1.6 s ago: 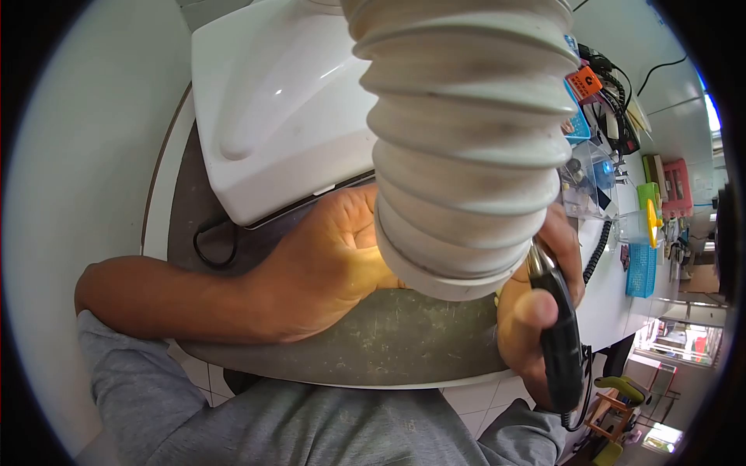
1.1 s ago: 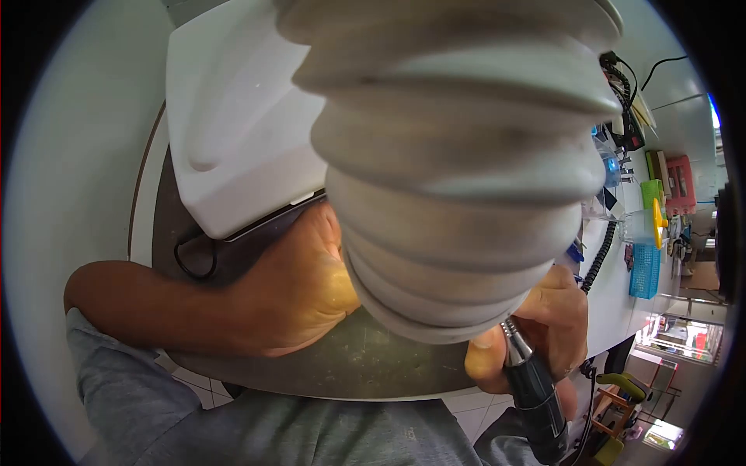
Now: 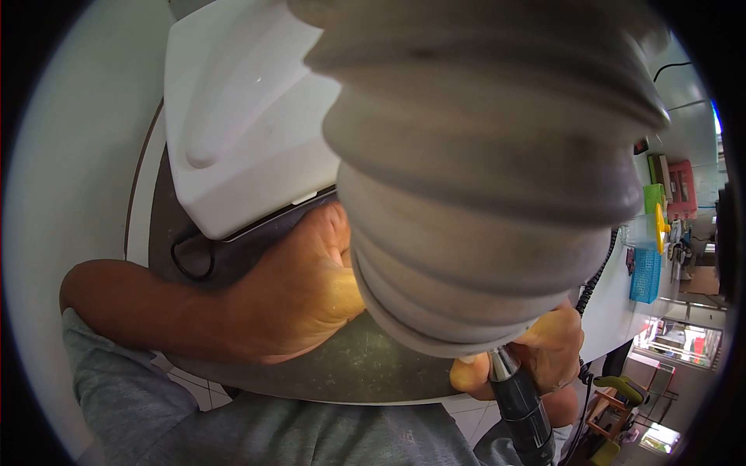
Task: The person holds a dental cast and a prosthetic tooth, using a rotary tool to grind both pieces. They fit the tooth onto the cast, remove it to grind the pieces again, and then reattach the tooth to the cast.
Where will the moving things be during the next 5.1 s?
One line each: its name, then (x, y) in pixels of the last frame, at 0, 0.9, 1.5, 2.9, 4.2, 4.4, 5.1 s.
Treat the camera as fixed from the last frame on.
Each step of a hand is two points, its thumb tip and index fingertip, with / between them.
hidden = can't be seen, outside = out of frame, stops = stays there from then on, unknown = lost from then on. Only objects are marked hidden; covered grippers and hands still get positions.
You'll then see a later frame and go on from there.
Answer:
left hand: (399, 281)/(428, 222) (398, 292)/(435, 219) (393, 295)/(423, 240) (394, 288)/(422, 225) (391, 288)/(427, 229) (392, 291)/(427, 239) (392, 290)/(431, 246)

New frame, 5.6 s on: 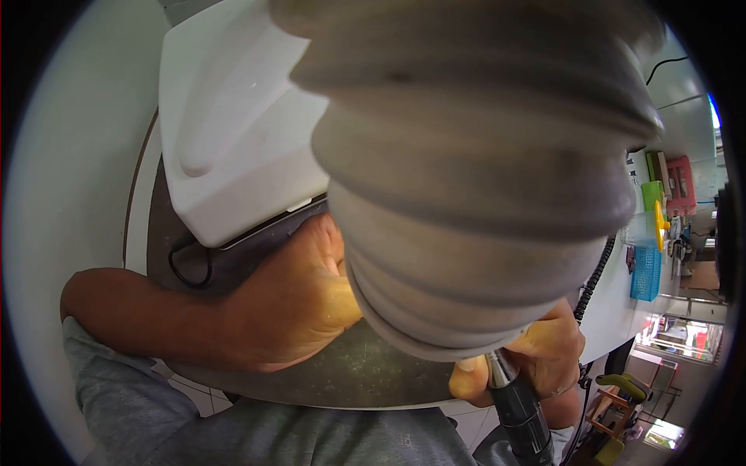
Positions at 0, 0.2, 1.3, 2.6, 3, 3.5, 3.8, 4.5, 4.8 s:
black rotary handpiece: (518, 412) (517, 412) (525, 406) (520, 412) (524, 409) (520, 411) (582, 369) (572, 354) (566, 358)
left hand: (357, 301)/(376, 273) (375, 301)/(388, 273) (407, 299)/(437, 225) (411, 286)/(439, 244) (419, 291)/(445, 237) (405, 292)/(430, 254) (421, 285)/(429, 230) (446, 311)/(456, 243) (448, 315)/(458, 251)
right hand: (440, 354)/(481, 317) (439, 357)/(478, 319) (450, 350)/(493, 311) (446, 353)/(489, 317) (451, 354)/(496, 316) (444, 355)/(485, 320) (547, 323)/(571, 261) (497, 273)/(513, 231) (468, 283)/(492, 230)

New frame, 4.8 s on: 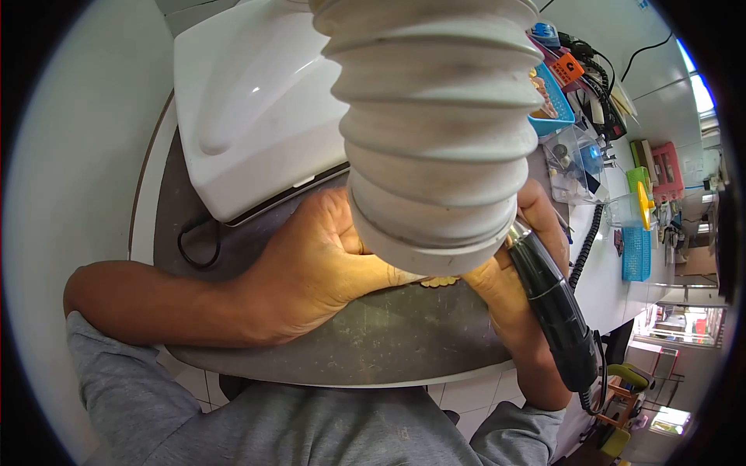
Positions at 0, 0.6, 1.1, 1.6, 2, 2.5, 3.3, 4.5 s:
black rotary handpiece: (552, 305) (543, 315) (575, 296) (572, 309) (570, 319) (564, 314) (567, 306) (545, 327)
yellow dental cast: (438, 280) (428, 282) (442, 268) (443, 259) (452, 257) (453, 260) (455, 261) (426, 270)
small prosthetic tooth: hidden hidden (488, 248) (484, 249) (484, 252) (476, 253) (472, 255) (411, 255)
left hand: (437, 269)/(442, 217) (432, 263)/(439, 220) (428, 278)/(427, 217) (433, 279)/(438, 230) (443, 267)/(437, 229) (442, 271)/(436, 223) (441, 271)/(435, 217) (420, 207)/(434, 227)
right hand: (452, 240)/(470, 195) (445, 257)/(472, 212) (498, 241)/(522, 191) (487, 255)/(512, 207) (485, 265)/(516, 214) (478, 265)/(506, 205) (492, 250)/(500, 209) (461, 268)/(492, 225)

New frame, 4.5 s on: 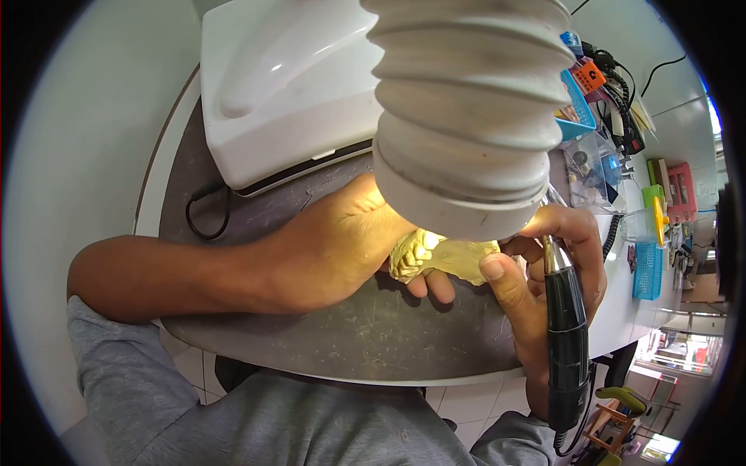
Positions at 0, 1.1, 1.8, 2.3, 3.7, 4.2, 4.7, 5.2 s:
black rotary handpiece: (565, 326) (563, 332) (554, 323) (553, 327) (551, 334) (552, 332) (581, 307) (587, 303)
yellow dental cast: (444, 257) (442, 262) (453, 265) (445, 271) (440, 267) (440, 267) (456, 275) (460, 280)
small prosthetic tooth: (430, 240) (429, 238) hidden hidden hidden hidden (417, 259) (420, 261)
left hand: (444, 187)/(455, 214) (446, 206)/(454, 230) (440, 256)/(449, 198) (434, 259)/(441, 223) (444, 273)/(453, 206) (444, 274)/(464, 229) (453, 278)/(463, 196) (451, 278)/(468, 193)
right hand: (481, 259)/(515, 215) (480, 275)/(527, 215) (469, 263)/(496, 222) (467, 268)/(494, 224) (463, 277)/(493, 236) (461, 278)/(491, 236) (492, 260)/(507, 218) (496, 259)/(508, 215)

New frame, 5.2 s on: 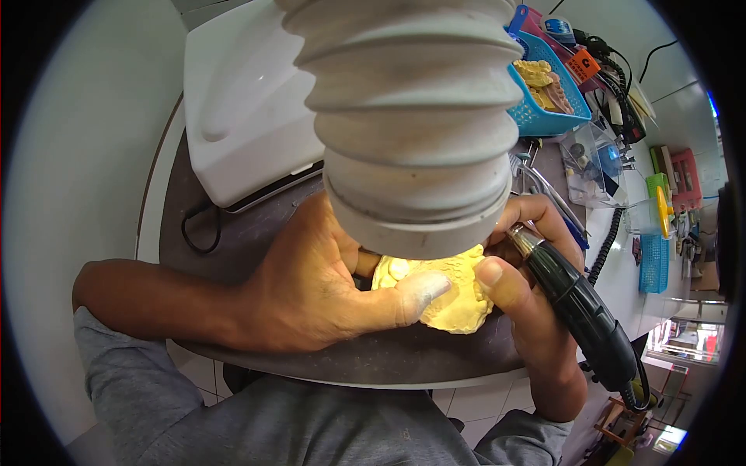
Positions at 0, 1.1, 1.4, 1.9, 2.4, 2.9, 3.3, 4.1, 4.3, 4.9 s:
black rotary handpiece: (576, 309) (534, 345) (528, 342) (532, 336) (513, 348) (526, 326) (575, 285) (534, 350) stops
yellow dental cast: (438, 288) (419, 274) (422, 283) (418, 285) (417, 282) (419, 283) (471, 231) hidden hidden hidden
small prosthetic tooth: (399, 269) hidden hidden hidden hidden hidden (432, 215) hidden hidden hidden
left hand: (429, 286)/(448, 198) (428, 272)/(447, 220) (416, 251)/(424, 216) (425, 240)/(417, 218) (422, 243)/(407, 225) (433, 223)/(421, 219) (422, 209)/(431, 202) (420, 244)/(430, 215) (418, 242)/(431, 212) (422, 247)/(438, 210)
right hand: (477, 266)/(491, 218) (450, 284)/(488, 239) (450, 281)/(484, 241) (441, 276)/(477, 230) (445, 275)/(478, 242) (453, 262)/(478, 231) (526, 185)/(542, 156) (458, 310)/(516, 269) (456, 312)/(509, 272) (451, 310)/(496, 266)

